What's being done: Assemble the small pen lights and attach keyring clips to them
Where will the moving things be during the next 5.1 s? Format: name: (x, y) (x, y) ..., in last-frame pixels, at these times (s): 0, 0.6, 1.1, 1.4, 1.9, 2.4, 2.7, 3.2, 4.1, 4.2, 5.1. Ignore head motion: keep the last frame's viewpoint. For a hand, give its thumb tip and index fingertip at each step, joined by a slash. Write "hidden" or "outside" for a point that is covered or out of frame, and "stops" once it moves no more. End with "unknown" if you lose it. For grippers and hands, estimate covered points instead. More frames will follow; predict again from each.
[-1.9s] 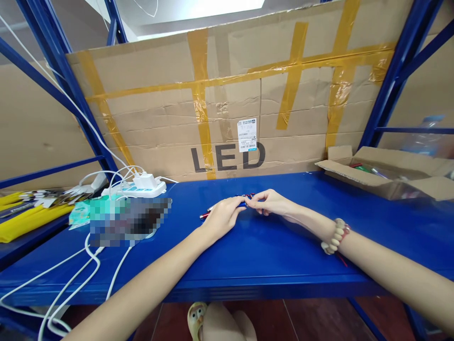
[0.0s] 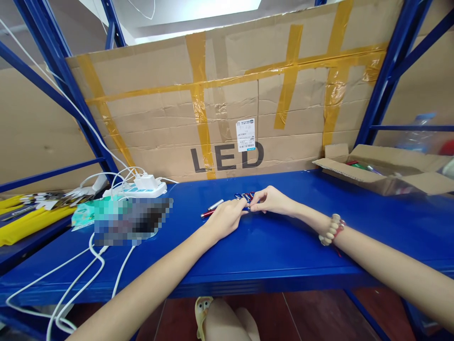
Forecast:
blue pen light with keyring clip: (245, 208) (245, 204) (241, 201) (243, 201) (241, 200) (238, 201) (239, 201) (239, 202) (239, 202) (240, 203) (244, 205)
left hand: (246, 211)/(246, 210) (246, 206)/(249, 203) (242, 204)/(246, 203) (241, 203)/(245, 202) (242, 202)/(245, 203) (242, 203)/(244, 202) (241, 204)/(244, 202) (242, 205)/(245, 202) (243, 205)/(245, 205) (243, 205)/(245, 205) (248, 208)/(250, 203)
right hand: (248, 210)/(251, 210) (247, 204)/(250, 205) (243, 203)/(247, 205) (244, 207)/(249, 208) (243, 206)/(246, 206) (243, 207)/(246, 209) (243, 206)/(245, 209) (243, 205)/(246, 208) (245, 198)/(249, 208) stops

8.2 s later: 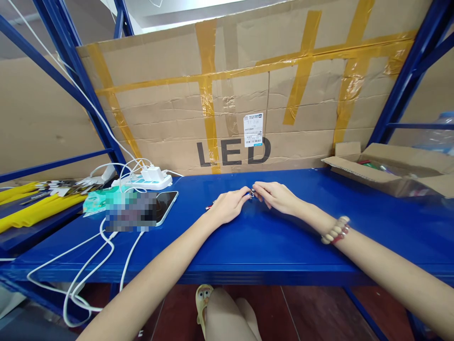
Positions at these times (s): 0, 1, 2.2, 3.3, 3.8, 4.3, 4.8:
right hand: (253, 186)/(259, 199) (252, 194)/(258, 204) (250, 191)/(257, 204) (257, 192)/(253, 194) (256, 192)/(255, 192) (254, 196)/(257, 196) (252, 195)/(255, 197)

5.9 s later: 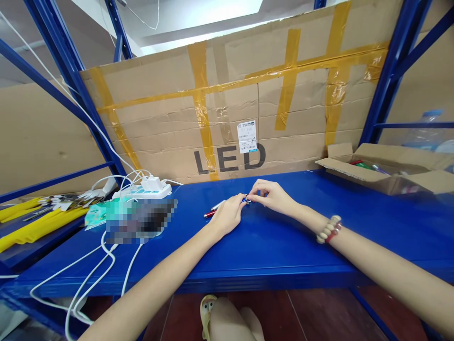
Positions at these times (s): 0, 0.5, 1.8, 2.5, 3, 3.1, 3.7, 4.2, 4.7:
right hand: (247, 197)/(250, 199) (250, 203)/(252, 208) (249, 201)/(256, 210) (243, 198)/(256, 210) (247, 198)/(248, 198) (248, 199)/(249, 199) (249, 203)/(252, 205) (246, 200)/(251, 206) (244, 197)/(248, 203)

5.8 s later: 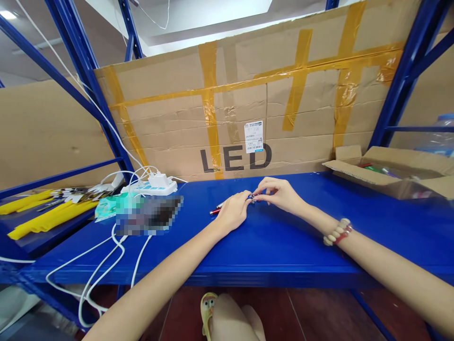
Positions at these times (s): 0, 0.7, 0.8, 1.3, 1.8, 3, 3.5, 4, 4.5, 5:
blue pen light with keyring clip: (250, 197) (251, 201) (252, 202) (252, 204) (251, 199) (252, 202) (251, 199) (245, 195) (236, 191) (237, 193)
left hand: (249, 200)/(251, 201) (253, 204)/(255, 205) (253, 204)/(255, 206) (252, 206)/(256, 205) (252, 202)/(256, 198) (252, 204)/(257, 202) (250, 202)/(255, 201) (246, 196)/(250, 194) (239, 191)/(241, 191) (240, 198)/(239, 195)
right hand: (254, 198)/(253, 196) (257, 199)/(255, 200) (257, 200)/(256, 201) (255, 202)/(257, 202) (254, 199)/(256, 198) (255, 200)/(260, 210) (253, 197)/(257, 208) (262, 190)/(260, 191) (254, 204)/(247, 195) (253, 207)/(249, 200)

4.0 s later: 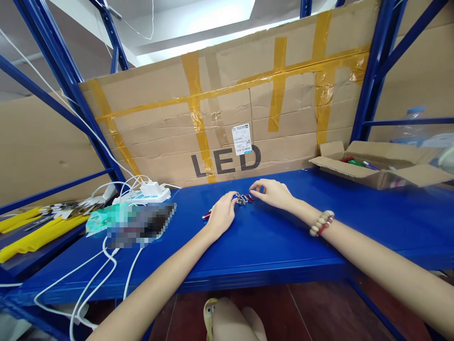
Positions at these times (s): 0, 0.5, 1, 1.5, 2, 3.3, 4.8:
blue pen light with keyring clip: (235, 197) (226, 194) (227, 196) (229, 197) (229, 196) (232, 200) (236, 194)
left hand: (236, 198)/(240, 196) (229, 194)/(231, 194) (231, 200)/(229, 198) (232, 200)/(231, 198) (235, 196)/(234, 198) (236, 200)/(236, 204) (239, 197)/(240, 202)
right hand: (251, 191)/(250, 192) (245, 205)/(238, 197) (244, 208)/(241, 201) (248, 203)/(249, 205) (241, 200)/(240, 199) (240, 207)/(238, 205) (241, 193)/(234, 192)

